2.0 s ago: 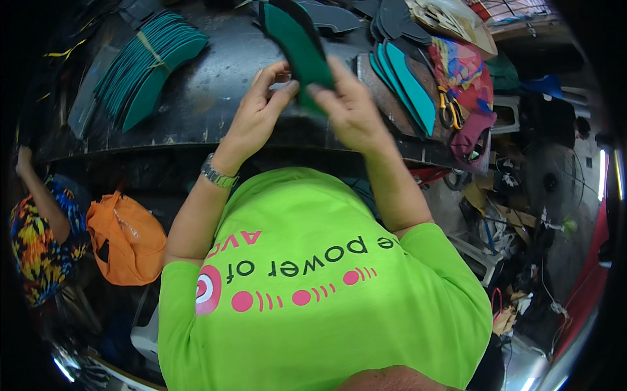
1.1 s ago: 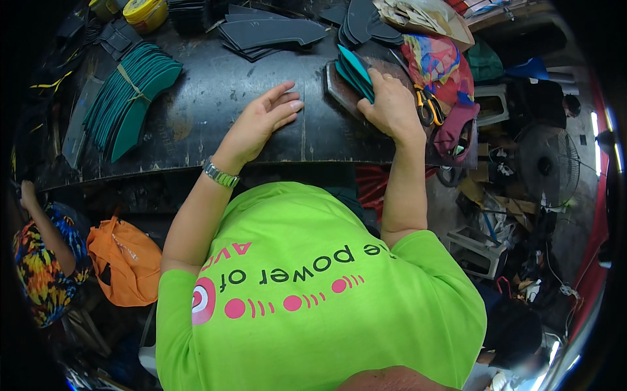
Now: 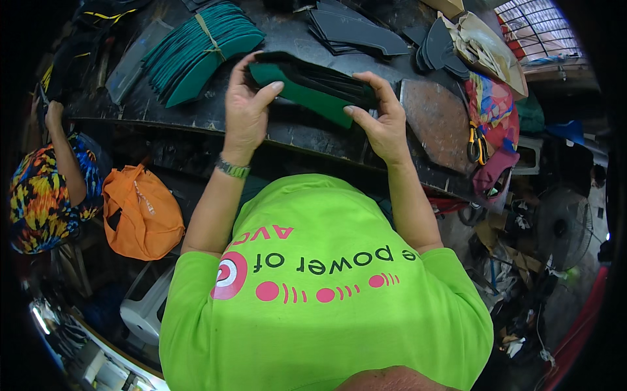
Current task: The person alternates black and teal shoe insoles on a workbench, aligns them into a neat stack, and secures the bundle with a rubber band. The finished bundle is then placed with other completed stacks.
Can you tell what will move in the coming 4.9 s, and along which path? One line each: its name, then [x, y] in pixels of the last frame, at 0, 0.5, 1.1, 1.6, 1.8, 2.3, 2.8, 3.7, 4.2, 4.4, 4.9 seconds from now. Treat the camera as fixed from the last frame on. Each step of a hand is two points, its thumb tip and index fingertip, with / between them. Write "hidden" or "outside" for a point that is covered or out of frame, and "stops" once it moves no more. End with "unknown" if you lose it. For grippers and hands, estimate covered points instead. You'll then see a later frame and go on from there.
stack of teal and black insole pieces: [312, 88] [313, 107] [322, 94] [246, 87] stops
bunch of black insole pieces: [358, 31] [358, 31] [358, 31] [358, 31] [358, 31] [346, 25] [347, 31] [394, 11] [399, 14] [382, 16] [376, 18]
left hand: [278, 83]/[264, 56] [295, 115]/[284, 65] [285, 112]/[294, 70] [214, 103]/[208, 87] [214, 102]/[206, 90] [312, 140]/[317, 127] [360, 81]/[353, 55] [367, 103]/[370, 74] [371, 91]/[369, 61] [371, 54]/[373, 46] [372, 57]/[373, 63]
right hand: [348, 112]/[354, 77] [347, 127]/[351, 78] [362, 108]/[365, 68] [280, 69]/[275, 50] [276, 69]/[275, 49] [358, 45]/[379, 22] [355, 62]/[376, 39] [405, 31]/[407, 23] [405, 32]/[404, 26] [392, 34]/[393, 28] [387, 36]/[387, 29]

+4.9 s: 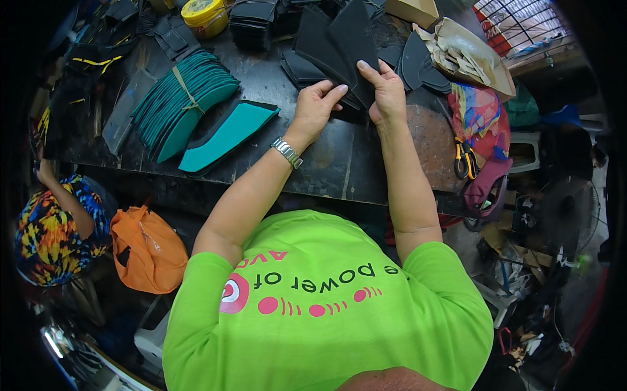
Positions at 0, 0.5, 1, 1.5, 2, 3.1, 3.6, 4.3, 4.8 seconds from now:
bunch of black insole pieces: [343, 47] [393, 42] [361, 42] [328, 81] [331, 121] [314, 157] [304, 154] [312, 153] [327, 151]
left hand: [346, 87]/[348, 93] [340, 86]/[344, 93] [344, 91]/[345, 90] [345, 95]/[348, 93] [335, 112]/[348, 113] [308, 153]/[328, 147] [303, 150]/[326, 147] [302, 147]/[323, 144] [260, 143]/[296, 139]
right hand: [358, 63]/[359, 54] [398, 56]/[393, 51] [378, 56]/[377, 48] [349, 97]/[356, 76] [355, 121]/[365, 111] [401, 130]/[403, 120] [367, 120]/[369, 114] [345, 131]/[347, 127] [342, 126]/[341, 119]

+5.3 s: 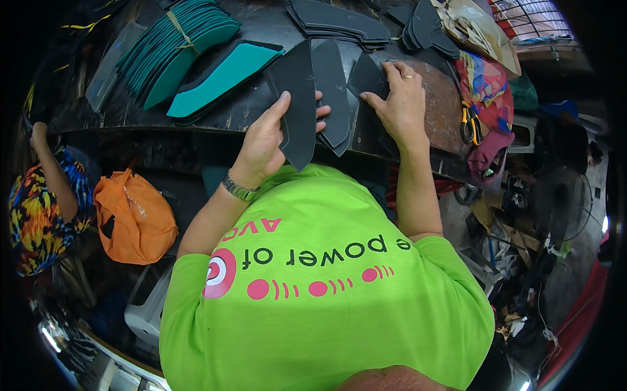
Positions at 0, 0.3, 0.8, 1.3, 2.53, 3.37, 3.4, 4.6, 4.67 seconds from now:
bunch of black insole pieces: [423, 27] [423, 27] [423, 27] [423, 27] [456, 21] [317, 75] [318, 75] [282, 96] [282, 96]
black insole piece: [370, 83] [387, 91] [428, 107] stops
black insole piece: [296, 103] [293, 105] [333, 93] [386, 86] [368, 59] [368, 59] [368, 59] hidden hidden
left hand: [281, 91]/[312, 90] [276, 92]/[309, 91] [314, 86]/[344, 92] [303, 103]/[313, 83] [302, 97]/[312, 85] [302, 70]/[324, 60] [308, 73]/[325, 61] [263, 103]/[284, 81] [265, 103]/[285, 81]
right hand: [369, 90]/[386, 62] [393, 75]/[393, 65] [380, 87]/[380, 60] [398, 77]/[404, 59] [474, 36]/[478, 23] [351, 91]/[353, 81] [358, 77]/[359, 72] [384, 79]/[390, 56] [382, 80]/[388, 57]

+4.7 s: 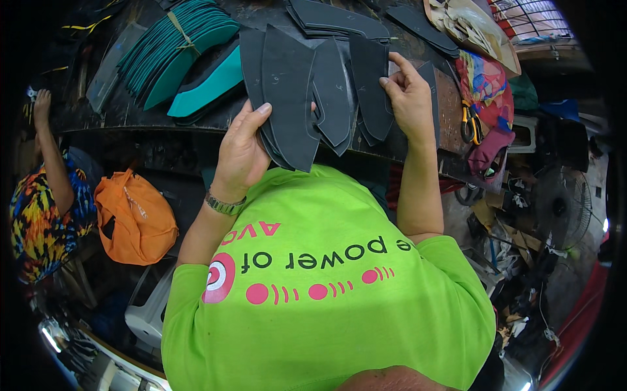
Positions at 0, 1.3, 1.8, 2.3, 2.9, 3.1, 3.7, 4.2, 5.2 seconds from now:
bunch of black insole pieces: [282, 96] [277, 96] [280, 96] [287, 98] [298, 100] [295, 101] [310, 102] [297, 105] [300, 99]
black and teal insole piece: hidden hidden hidden [363, 71] [429, 75] [458, 83] [434, 98] stops
left hand: [265, 103]/[285, 81] [260, 105]/[271, 84] [263, 107]/[275, 83] [274, 105]/[297, 90] [282, 110]/[304, 93] [275, 108]/[300, 93] [290, 110]/[310, 94] [285, 106]/[307, 94] [293, 110]/[306, 95]
right hand: [382, 80]/[388, 57] [364, 82]/[368, 51] [335, 80]/[338, 60] [374, 69]/[377, 63] [440, 80]/[449, 60] [464, 81]/[474, 65] [443, 92]/[448, 75] [348, 81]/[350, 82] [375, 80]/[377, 73]

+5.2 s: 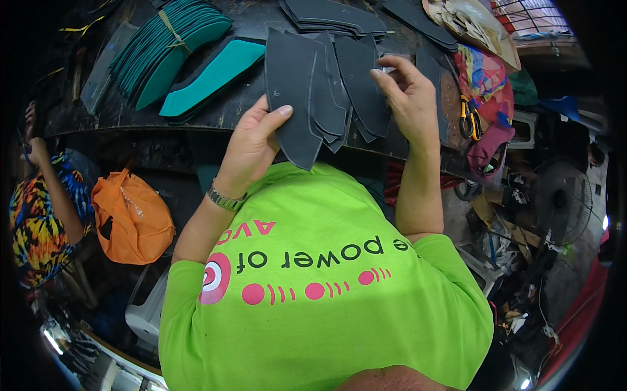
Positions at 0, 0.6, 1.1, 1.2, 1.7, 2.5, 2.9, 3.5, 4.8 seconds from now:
black and teal insole piece: [434, 86] [434, 86] [433, 90] [432, 85] [445, 86] [436, 72] [442, 100] stops
left hand: [286, 107]/[299, 91] [298, 107]/[303, 83] [304, 110]/[312, 84] [316, 115]/[325, 90] [353, 115]/[367, 95] [324, 92]/[331, 70] [322, 113]/[327, 91] [323, 113]/[328, 92] [331, 73]/[336, 52]
right hand: [371, 75]/[373, 67] [383, 70]/[388, 65] [424, 86]/[445, 73] [418, 94]/[443, 73] [438, 88]/[462, 70] [403, 94]/[413, 84] [362, 115]/[376, 97] [365, 120]/[373, 96] [343, 122]/[335, 105]

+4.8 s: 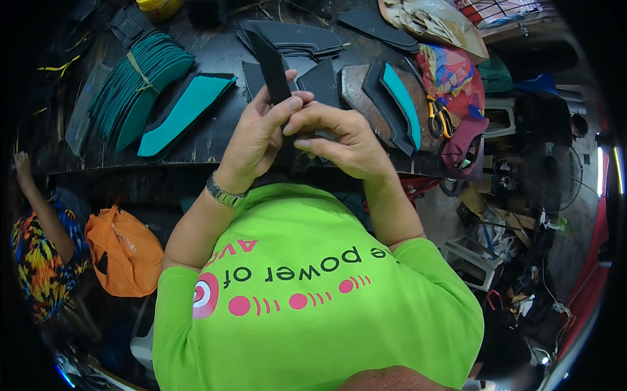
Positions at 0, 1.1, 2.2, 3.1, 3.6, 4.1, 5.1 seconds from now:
teal insole piece: [272, 70] [285, 78] [290, 94] [352, 85] [353, 96] stops
black insole piece: hidden hidden [265, 85] [236, 103] [229, 113] [239, 111] [248, 113]
teal insole piece: hidden hidden hidden hidden hidden [317, 56] [308, 70]
left hand: [287, 98]/[292, 74] [267, 89]/[298, 86] [281, 101]/[289, 86] [227, 101]/[231, 82] [212, 103]/[235, 89] [212, 100]/[245, 89] [241, 108]/[259, 97]
right hand: [303, 144]/[293, 129] [292, 154]/[275, 149] [302, 103]/[306, 96] [345, 81]/[355, 58] [280, 132]/[285, 117] [350, 65]/[346, 66] [281, 119]/[302, 102]

